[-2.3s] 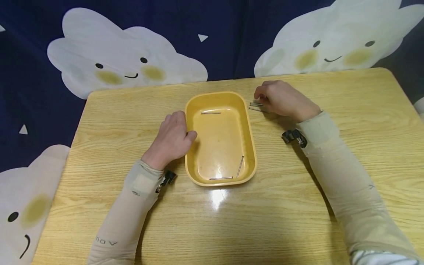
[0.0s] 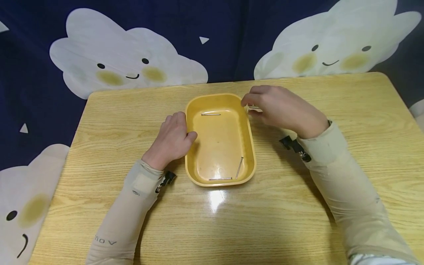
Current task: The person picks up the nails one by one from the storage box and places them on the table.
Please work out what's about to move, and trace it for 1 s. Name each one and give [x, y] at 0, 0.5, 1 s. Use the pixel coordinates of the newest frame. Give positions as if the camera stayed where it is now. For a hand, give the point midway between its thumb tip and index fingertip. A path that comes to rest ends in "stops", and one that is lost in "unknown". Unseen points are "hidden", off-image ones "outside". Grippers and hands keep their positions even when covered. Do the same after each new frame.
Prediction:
right hand: [250, 110] [247, 115] [245, 120]

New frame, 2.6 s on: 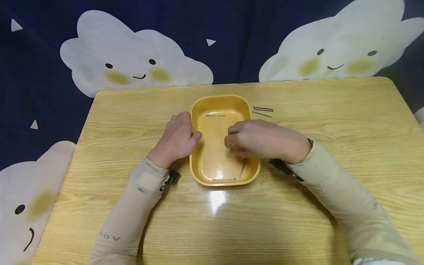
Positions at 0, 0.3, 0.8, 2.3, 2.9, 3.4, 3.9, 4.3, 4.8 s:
silver metal nail: [243, 168] [243, 168] [243, 168] [234, 175] [229, 170] [228, 169] [226, 167] stops
right hand: [238, 151] [237, 157] [236, 163] [241, 168] [233, 168] [236, 168] [234, 169] [231, 167] [230, 166]

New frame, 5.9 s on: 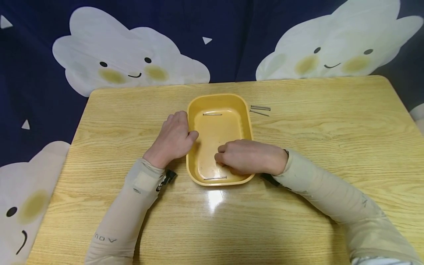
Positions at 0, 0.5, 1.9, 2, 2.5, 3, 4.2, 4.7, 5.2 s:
silver metal nail: [221, 164] [221, 163] [228, 153] [229, 153] [231, 149] [235, 142] [246, 128] [250, 123] [254, 119]
right hand: [229, 165] [225, 164] [230, 153] [232, 153] [233, 150] [239, 143] [251, 128] [254, 125] [257, 120]

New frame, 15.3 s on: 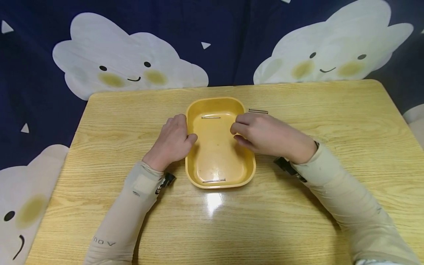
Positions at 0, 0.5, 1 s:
right hand: [239, 137] [229, 146] [222, 157]

